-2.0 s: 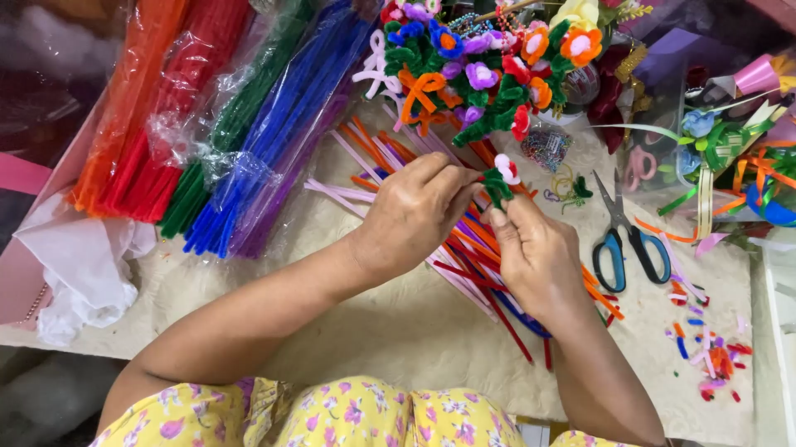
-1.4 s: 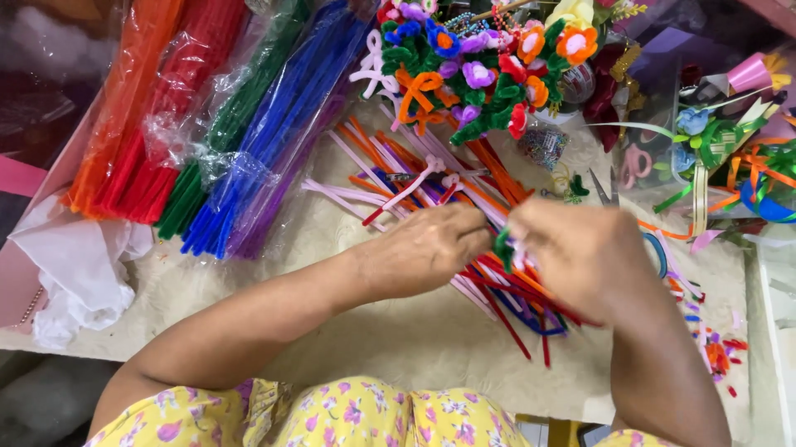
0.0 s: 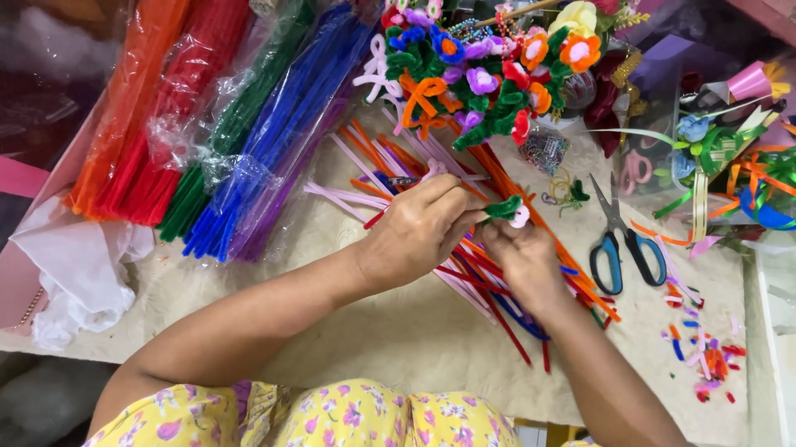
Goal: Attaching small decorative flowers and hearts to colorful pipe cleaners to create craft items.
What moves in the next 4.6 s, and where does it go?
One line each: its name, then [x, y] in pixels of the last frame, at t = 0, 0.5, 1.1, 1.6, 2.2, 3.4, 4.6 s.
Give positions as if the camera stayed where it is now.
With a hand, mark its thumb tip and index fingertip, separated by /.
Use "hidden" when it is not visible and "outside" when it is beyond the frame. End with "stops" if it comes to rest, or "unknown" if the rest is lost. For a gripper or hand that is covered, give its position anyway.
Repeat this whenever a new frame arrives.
pink pipe cleaner flower with green leaves and stem: [512, 214] [514, 258] [496, 194] [485, 207] [480, 195] [487, 193] [496, 190]
left hand: [481, 215]/[477, 211] [488, 240]/[488, 238] [473, 202]/[476, 196] [472, 217]/[478, 212] [487, 219]/[483, 208] [483, 202]/[490, 184] [480, 201]/[488, 183]
right hand: [489, 231]/[481, 243] [514, 227]/[505, 242] [472, 222]/[478, 243] [479, 236]/[477, 246] [481, 230]/[471, 239] [584, 85]/[655, 15] [500, 210]/[495, 209]

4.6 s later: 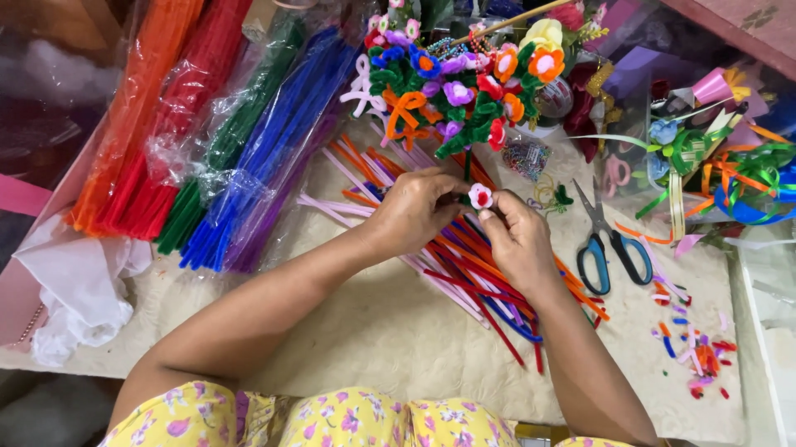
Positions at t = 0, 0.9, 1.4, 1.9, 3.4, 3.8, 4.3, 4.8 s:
pink pipe cleaner flower with green leaves and stem: [480, 196] [486, 204] [485, 202] [487, 206] [479, 193] [484, 192] [485, 187] [466, 172]
left hand: [465, 207]/[471, 190] [467, 213]/[476, 201] [466, 210]/[474, 202] [471, 214]/[476, 208] [469, 207]/[479, 191] [471, 205]/[485, 193] [479, 206]/[491, 195] [457, 191]/[459, 189]
right hand: [485, 215]/[480, 214] [479, 211]/[479, 182] [493, 209]/[487, 185] [484, 210]/[480, 190] [487, 205]/[475, 222] [492, 204]/[478, 214] [498, 202]/[488, 206] [481, 209]/[477, 217]

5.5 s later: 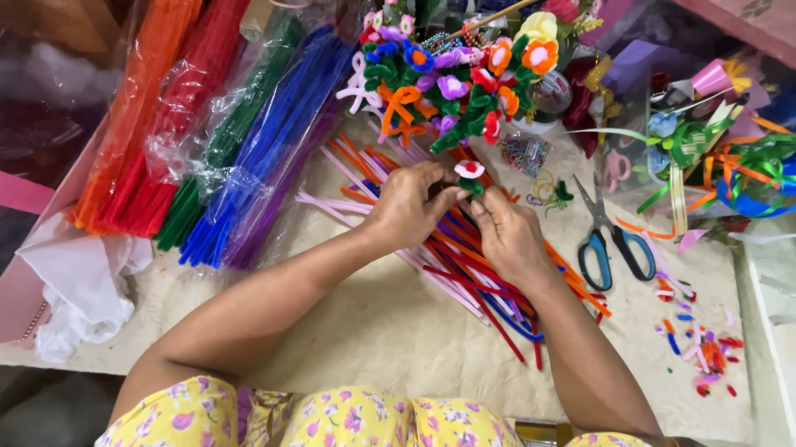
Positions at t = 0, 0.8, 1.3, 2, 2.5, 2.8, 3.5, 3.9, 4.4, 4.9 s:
pink pipe cleaner flower with green leaves and stem: [469, 174] [469, 178] [476, 191] [479, 193] [474, 187] [476, 189] [463, 192] [460, 191] [465, 195] [462, 182]
left hand: [460, 192]/[459, 186] [458, 196]/[456, 189] [460, 202]/[460, 196] [469, 201]/[468, 197] [467, 194]/[466, 184] [470, 198]/[468, 193] [452, 187]/[454, 201] [453, 187]/[457, 188] [459, 189]/[466, 191] [449, 175]/[462, 174]
right hand: [477, 207]/[476, 216] [473, 205]/[475, 192] [478, 204]/[463, 207] [489, 207]/[477, 204] [488, 192]/[486, 185] [486, 196]/[483, 195] [473, 193]/[469, 195] [470, 190]/[466, 193] [480, 197]/[469, 208] [468, 208]/[462, 207]

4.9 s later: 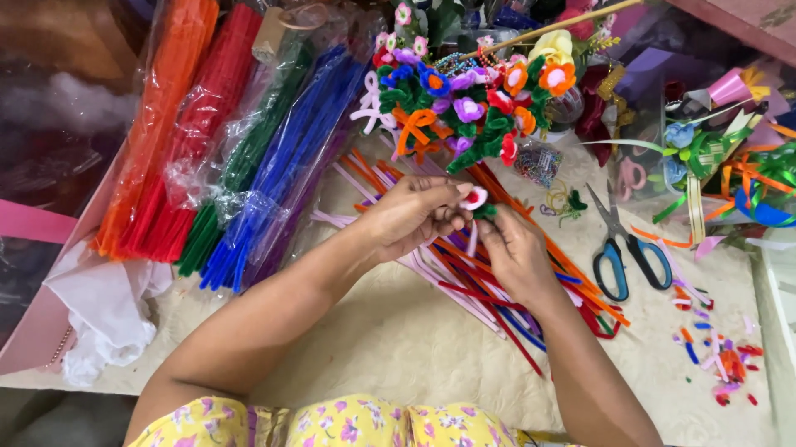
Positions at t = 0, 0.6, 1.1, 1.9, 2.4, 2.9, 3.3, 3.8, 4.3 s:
pink pipe cleaner flower with green leaves and stem: [476, 201] [485, 196] [497, 202] [484, 208] [461, 224] stops
left hand: [464, 196]/[476, 194] [477, 215]/[479, 208] [446, 198]/[446, 193] [456, 205]/[444, 204] [458, 239]/[451, 231] [456, 233]/[449, 227] [453, 233]/[444, 228] stops
right hand: [483, 227]/[476, 226] [487, 226]/[479, 237] [507, 229]/[502, 241] [490, 239]/[486, 239] [496, 242]/[490, 246] [493, 237]/[477, 223] [488, 236]/[485, 218] [482, 233]/[479, 221] [510, 236]/[507, 227]

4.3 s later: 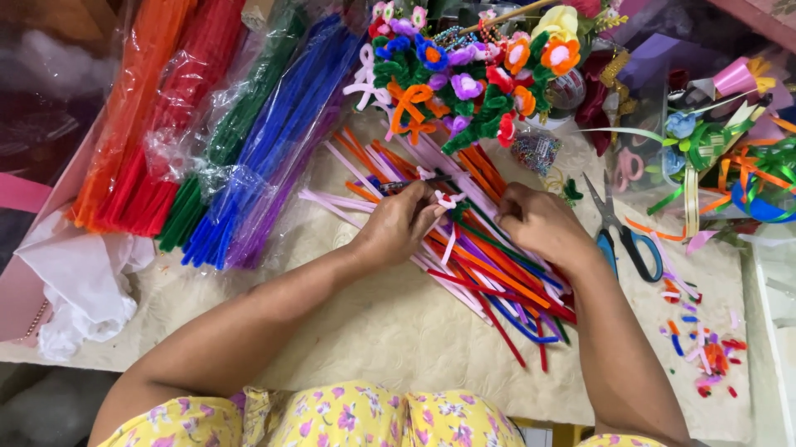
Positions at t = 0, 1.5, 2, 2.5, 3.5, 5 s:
pink pipe cleaner flower with red center: hidden [438, 186] [442, 187] [450, 189] [451, 195] [468, 192]
green pipe cleaner: hidden [581, 229] [539, 222] [583, 216] [570, 219] [557, 216]
left hand: [445, 210]/[438, 206] [437, 194]/[438, 198] [438, 194]/[446, 194] [445, 200]/[452, 200] [451, 207]/[453, 213] [466, 208]/[476, 203]
right hand: [504, 222]/[501, 213] [594, 189]/[607, 185] [534, 225]/[522, 217] [525, 203]/[511, 200] [526, 220]/[497, 209] [488, 212]/[481, 198]

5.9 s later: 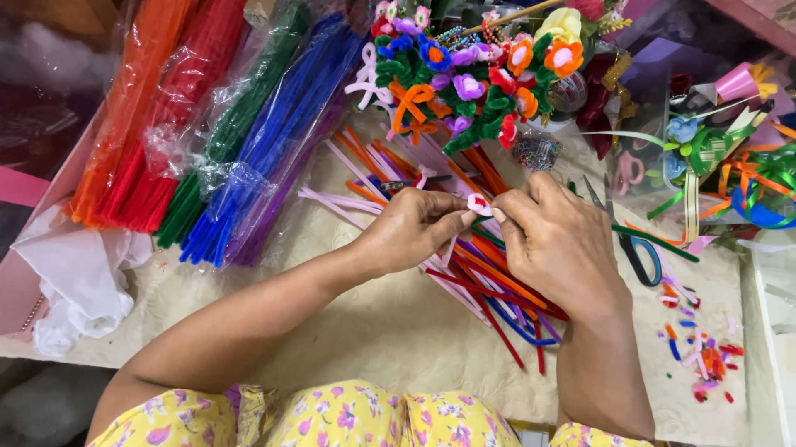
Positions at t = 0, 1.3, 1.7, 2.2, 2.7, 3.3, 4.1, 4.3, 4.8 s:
pink pipe cleaner flower with red center: [479, 205] [468, 192] [494, 262] [475, 184] [488, 231] [471, 187] [489, 214] [479, 204] [499, 239]
green pipe cleaner: [585, 222] [599, 242] [563, 244] [548, 226] [556, 239] [499, 225] [480, 218] [466, 215] [490, 227]
left hand: [474, 215]/[475, 229] [461, 202]/[444, 221] [479, 267]/[461, 273] [462, 194]/[477, 201] [471, 240]/[470, 238] [443, 196]/[447, 199] [464, 218]/[467, 221] [451, 206]/[450, 210] [474, 233]/[475, 238]
right hand: [510, 219]/[502, 214] [507, 222]/[505, 224] [493, 232]/[497, 236] [502, 211]/[494, 227] [492, 233]/[506, 243] [465, 216]/[467, 227] [485, 219]/[479, 215] [463, 233]/[460, 239] [497, 210]/[490, 227]

